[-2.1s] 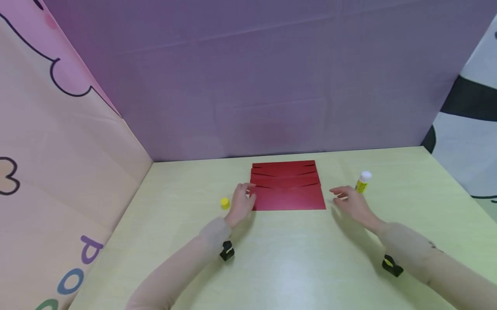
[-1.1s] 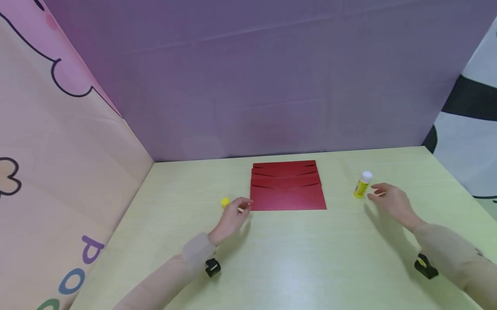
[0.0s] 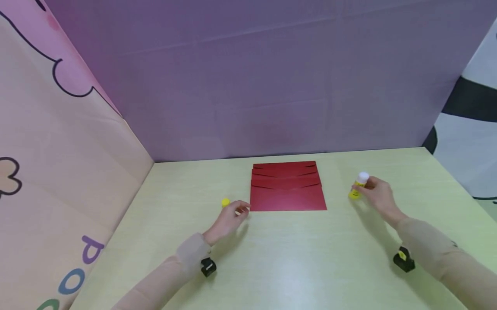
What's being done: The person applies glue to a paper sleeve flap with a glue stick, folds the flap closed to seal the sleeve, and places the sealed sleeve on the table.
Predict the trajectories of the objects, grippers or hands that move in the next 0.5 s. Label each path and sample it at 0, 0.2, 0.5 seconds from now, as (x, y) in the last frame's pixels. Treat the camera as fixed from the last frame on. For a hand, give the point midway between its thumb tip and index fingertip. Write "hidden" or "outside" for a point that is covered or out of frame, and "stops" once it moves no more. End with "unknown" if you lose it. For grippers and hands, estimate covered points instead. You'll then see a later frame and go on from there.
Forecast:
yellow glue stick with white tip: (359, 185) (353, 185) (336, 187)
right hand: (357, 183) (351, 183) (336, 185)

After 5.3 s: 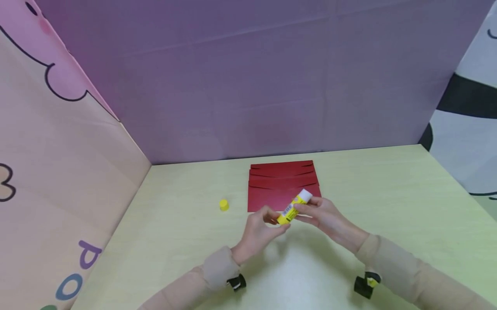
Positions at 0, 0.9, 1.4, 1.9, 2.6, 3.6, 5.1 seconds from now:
yellow glue stick with white tip: hidden (295, 210) (295, 210) (294, 209) (303, 208) (311, 208) (309, 210)
yellow glue stick cap: (224, 205) (224, 205) (224, 205) (224, 205) (224, 205) (224, 205) (235, 199)

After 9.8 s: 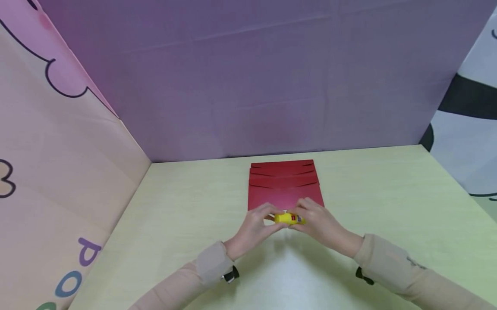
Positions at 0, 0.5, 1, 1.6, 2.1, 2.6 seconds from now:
yellow glue stick with white tip: (294, 220) (293, 219) (291, 223) (289, 226) stops
left hand: (287, 222) (281, 217) (263, 212) (255, 213) stops

